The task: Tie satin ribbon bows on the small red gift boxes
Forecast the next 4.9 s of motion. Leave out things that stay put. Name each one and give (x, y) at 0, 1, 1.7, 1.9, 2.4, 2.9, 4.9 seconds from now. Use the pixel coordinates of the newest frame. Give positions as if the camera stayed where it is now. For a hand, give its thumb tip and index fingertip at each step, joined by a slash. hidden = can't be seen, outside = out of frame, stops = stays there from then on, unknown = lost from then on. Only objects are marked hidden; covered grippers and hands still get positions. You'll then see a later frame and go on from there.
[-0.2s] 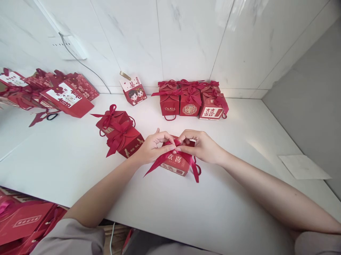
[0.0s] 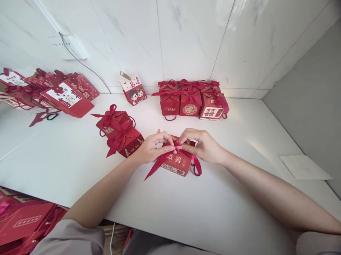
small red gift box with satin ribbon and cord handle: (177, 157) (178, 158) (180, 158) (180, 157) (180, 157) (179, 157) (176, 150)
left hand: (175, 149)/(172, 148) (176, 153)/(174, 146) (171, 150)/(176, 151) (171, 150)/(175, 151) (171, 152)/(173, 152) (171, 155)/(165, 155) (153, 132)/(152, 143)
right hand: (180, 146)/(180, 148) (185, 151)/(176, 155) (180, 153)/(182, 152) (180, 147)/(177, 147) (179, 151)/(178, 152) (179, 153)/(180, 154) (185, 147)/(185, 148)

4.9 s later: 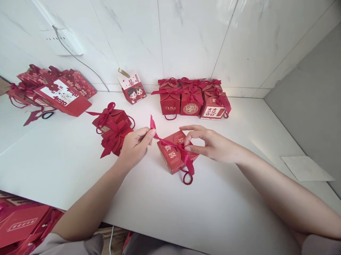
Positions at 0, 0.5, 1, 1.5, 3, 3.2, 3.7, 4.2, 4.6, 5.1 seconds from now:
small red gift box with satin ribbon and cord handle: (177, 152) (178, 152) (179, 153) (180, 156) (180, 163) (184, 162) (180, 156) (179, 156) (179, 156) (181, 160)
left hand: (154, 132)/(152, 144) (164, 151)/(163, 157) (169, 157)/(164, 155) (169, 150)/(159, 159) (168, 153)/(161, 162) (168, 152)/(164, 161) (166, 149)/(161, 157) (164, 156)/(162, 158) (161, 157)/(163, 161) (160, 162)/(170, 156)
right hand: (187, 148)/(187, 150) (186, 152)/(189, 151) (186, 153)/(188, 153) (185, 148)/(191, 154) (186, 156)/(195, 162) (189, 154)/(196, 160) (193, 145)/(196, 149) (189, 147)/(198, 153) (188, 144)/(199, 156) (192, 148)/(195, 153)

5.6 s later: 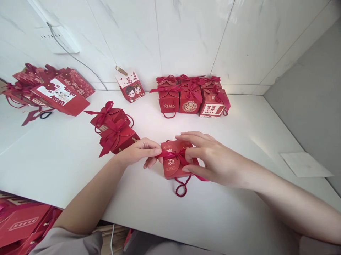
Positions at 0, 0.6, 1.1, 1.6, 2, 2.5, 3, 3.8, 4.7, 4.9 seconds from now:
small red gift box with satin ribbon and cord handle: (179, 159) (178, 157) (178, 157) (179, 157) (179, 157) (179, 158) (180, 157) (180, 158) (186, 159) (186, 159)
left hand: (162, 151)/(161, 163) (163, 147)/(159, 158) (160, 145)/(164, 144) (160, 165)/(156, 174) (167, 174)/(165, 185) (155, 171)/(151, 181) (167, 160)/(158, 167) (170, 154)/(155, 170) (165, 151)/(165, 147) (172, 161)/(171, 156)
right hand: (184, 173)/(193, 171) (197, 161)/(200, 166) (187, 145)/(186, 144) (179, 151)/(181, 153) (180, 149)/(183, 153) (180, 149)/(182, 153) (192, 156)/(198, 160) (190, 154)/(200, 160) (193, 151)/(198, 156) (191, 149)/(199, 157)

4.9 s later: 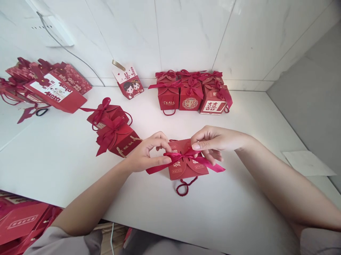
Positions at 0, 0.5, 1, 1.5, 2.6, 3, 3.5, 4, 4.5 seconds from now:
small red gift box with satin ribbon and cord handle: (186, 159) (186, 159) (186, 158) (186, 158) (182, 155) stops
left hand: (171, 160)/(170, 155) (171, 165)/(166, 155) (170, 163)/(169, 163) (167, 157)/(179, 156) (168, 153)/(169, 149) (169, 145)/(163, 153) (170, 144)/(161, 154) (171, 143)/(162, 154) (168, 145)/(161, 157)
right hand: (191, 148)/(199, 156) (194, 154)/(198, 159) (192, 151)/(197, 158) (199, 155)/(214, 154) (193, 150)/(198, 154) (186, 148)/(196, 154) (184, 148)/(204, 155) (190, 157)/(204, 164) (201, 138)/(193, 134)

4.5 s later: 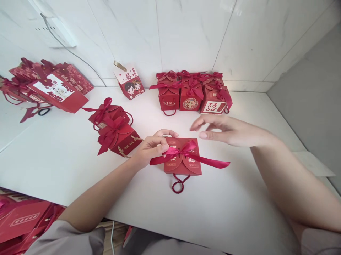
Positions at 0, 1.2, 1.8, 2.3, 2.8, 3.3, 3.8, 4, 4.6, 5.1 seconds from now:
small red gift box with satin ribbon and cord handle: (182, 156) (180, 153) (181, 153) (184, 153) (183, 155) (178, 150) stops
left hand: (168, 145)/(161, 157) (167, 142)/(161, 154) (177, 144)/(171, 140) (179, 148)/(176, 148) (179, 149)/(180, 147) (174, 145)/(173, 145) (162, 141)/(163, 138) (161, 145)/(159, 143) (168, 138)/(159, 147) (169, 138)/(158, 147)
right hand: (201, 138)/(193, 134) (188, 143)/(200, 153) (184, 135)/(189, 152) (188, 125)/(183, 127) (203, 155)/(213, 161) (195, 152)/(205, 153) (194, 143)/(200, 147) (189, 152)/(196, 150) (186, 143)/(188, 146) (186, 143)/(196, 153)

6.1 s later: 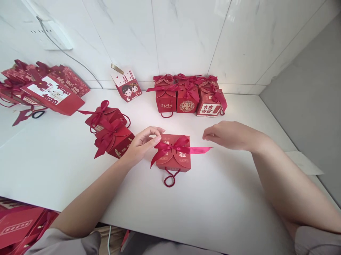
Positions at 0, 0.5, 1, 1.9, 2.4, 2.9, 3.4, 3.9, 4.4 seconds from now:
small red gift box with satin ribbon and cord handle: (174, 152) (175, 153) (176, 154) (169, 137) (173, 130) (172, 124) (168, 129) stops
left hand: (161, 138)/(160, 143) (174, 147)/(172, 147) (175, 149)/(173, 148) unknown
right hand: (204, 140)/(205, 144) (180, 139)/(183, 147) (182, 126)/(185, 143) (194, 116)/(179, 117) (191, 120)/(181, 111) (185, 127)/(179, 114) (182, 130)/(180, 121) (178, 142)/(187, 117) (179, 141)/(190, 115)

